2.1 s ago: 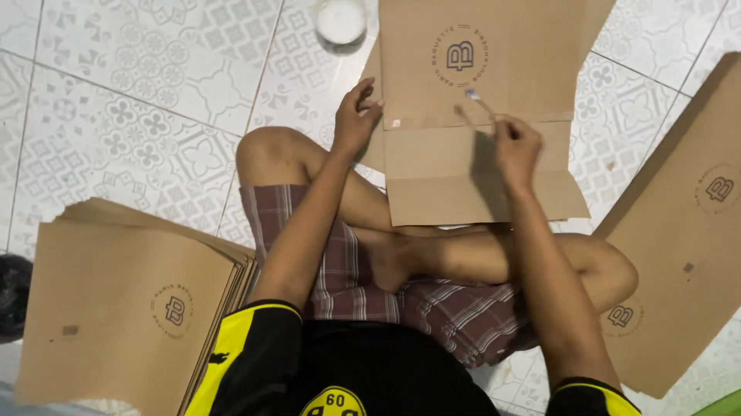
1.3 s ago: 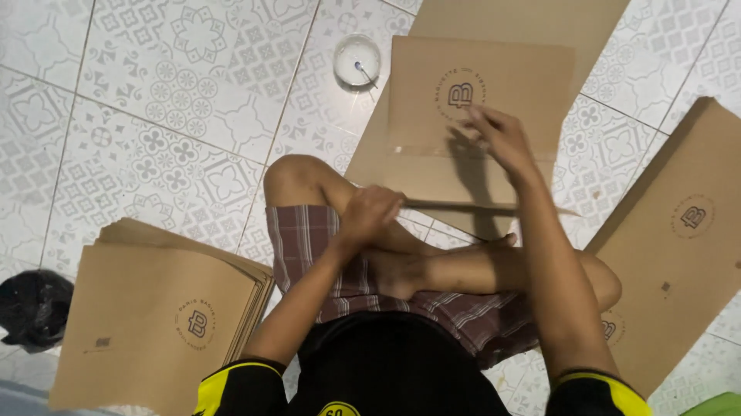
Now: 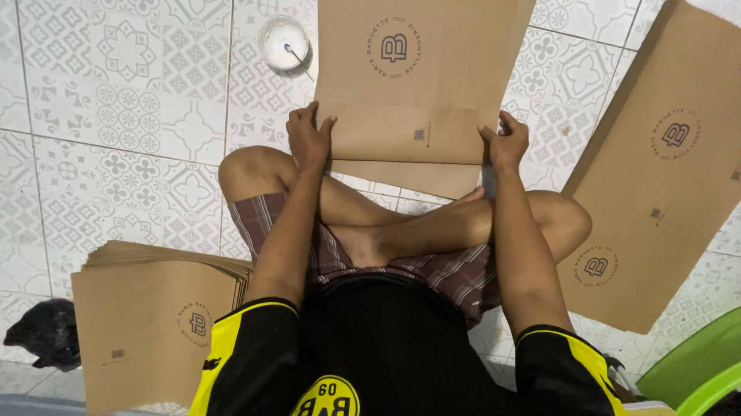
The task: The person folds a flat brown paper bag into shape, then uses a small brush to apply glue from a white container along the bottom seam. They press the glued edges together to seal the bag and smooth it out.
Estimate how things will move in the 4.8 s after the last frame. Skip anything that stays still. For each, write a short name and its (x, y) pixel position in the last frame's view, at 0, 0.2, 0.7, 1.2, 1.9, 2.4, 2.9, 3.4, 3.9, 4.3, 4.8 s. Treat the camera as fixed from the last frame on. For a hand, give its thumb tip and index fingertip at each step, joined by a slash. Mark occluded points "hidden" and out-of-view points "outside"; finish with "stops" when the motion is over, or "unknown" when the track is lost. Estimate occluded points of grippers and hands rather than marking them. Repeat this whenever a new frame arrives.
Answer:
left hand: (334, 117)/(315, 104) (334, 118)/(318, 105) (325, 112)/(319, 103) (324, 113)/(318, 104) (324, 113)/(317, 105) (323, 112)/(317, 107) (323, 113)/(319, 108) (320, 117)/(321, 107) (325, 114)/(317, 110) (331, 121)/(325, 110) (353, 130)/(344, 111)
right hand: (479, 127)/(504, 112) (486, 121)/(501, 112) (497, 114)/(507, 108) (497, 115)/(506, 111) (497, 115)/(504, 112) (495, 118)/(503, 115) stops

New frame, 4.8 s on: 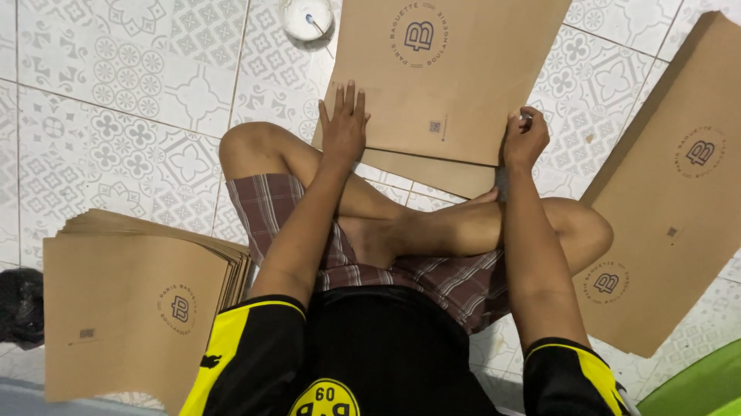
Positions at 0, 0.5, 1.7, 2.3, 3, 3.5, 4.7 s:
left hand: (369, 112)/(361, 91) (338, 97)/(325, 84) (342, 92)/(332, 85) stops

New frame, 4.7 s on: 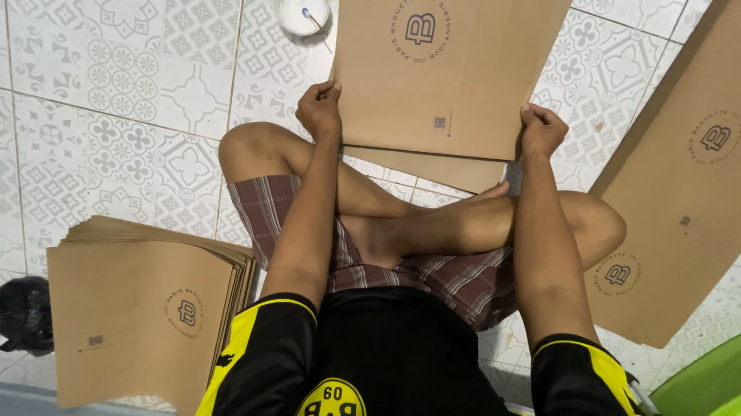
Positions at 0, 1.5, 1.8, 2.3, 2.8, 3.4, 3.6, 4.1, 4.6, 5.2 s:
brown paper bag with logo: (438, 59) (436, 59) (437, 58) (435, 60) (438, 57) (437, 58) (438, 57) (442, 58) (443, 55) (438, 110)
left hand: (338, 87)/(332, 83) (376, 111)/(368, 84) (373, 111)/(367, 87) (371, 109)/(365, 87) (409, 110)/(413, 80) (409, 113)/(412, 79) (397, 108)/(401, 71) (364, 78)/(345, 47) (396, 128)/(404, 119) (377, 154)/(385, 150)
right hand: (524, 105)/(528, 104) (417, 113)/(417, 96) (397, 122)/(412, 92) (480, 114)/(503, 90) (412, 107)/(428, 78) (412, 110)/(427, 77) (427, 120)/(445, 82) (479, 117)/(509, 83) (454, 151)/(456, 138) (434, 170)/(437, 162)

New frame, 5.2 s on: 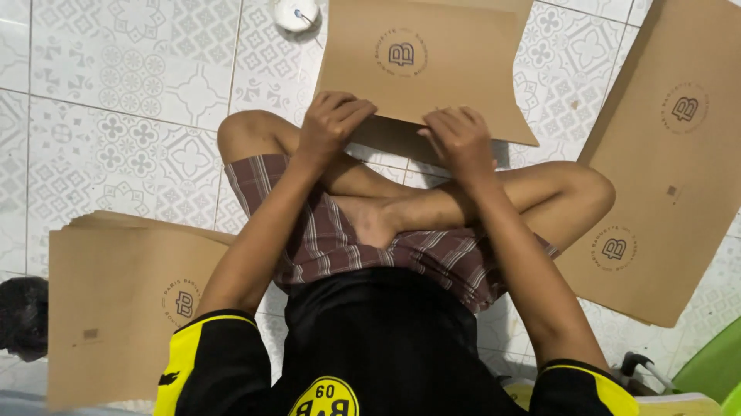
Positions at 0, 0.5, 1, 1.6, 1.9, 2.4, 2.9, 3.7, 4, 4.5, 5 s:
brown paper bag with logo: (419, 67) (407, 89) (389, 89) (393, 87) (397, 83) (422, 55) (406, 44) (294, 104) (310, 99) (265, 156) (244, 159)
left hand: (367, 111)/(374, 107) (338, 137)/(345, 133) (323, 128)/(324, 127) (299, 96)/(289, 94) (299, 83)/(290, 68) (300, 71)/(293, 55) (254, 81)/(256, 80) (182, 157)/(172, 152) (185, 184)/(129, 190) (195, 194)/(172, 175) (165, 208)/(170, 199)
right hand: (421, 128)/(423, 119) (441, 156)/(438, 150) (518, 149)/(516, 146) (462, 132)/(483, 126) (461, 128)/(480, 127) (510, 123)/(506, 129) (512, 122)/(512, 130) (415, 132)/(411, 128) (398, 146)/(398, 147) (370, 165)/(375, 160) (338, 151)/(341, 151)

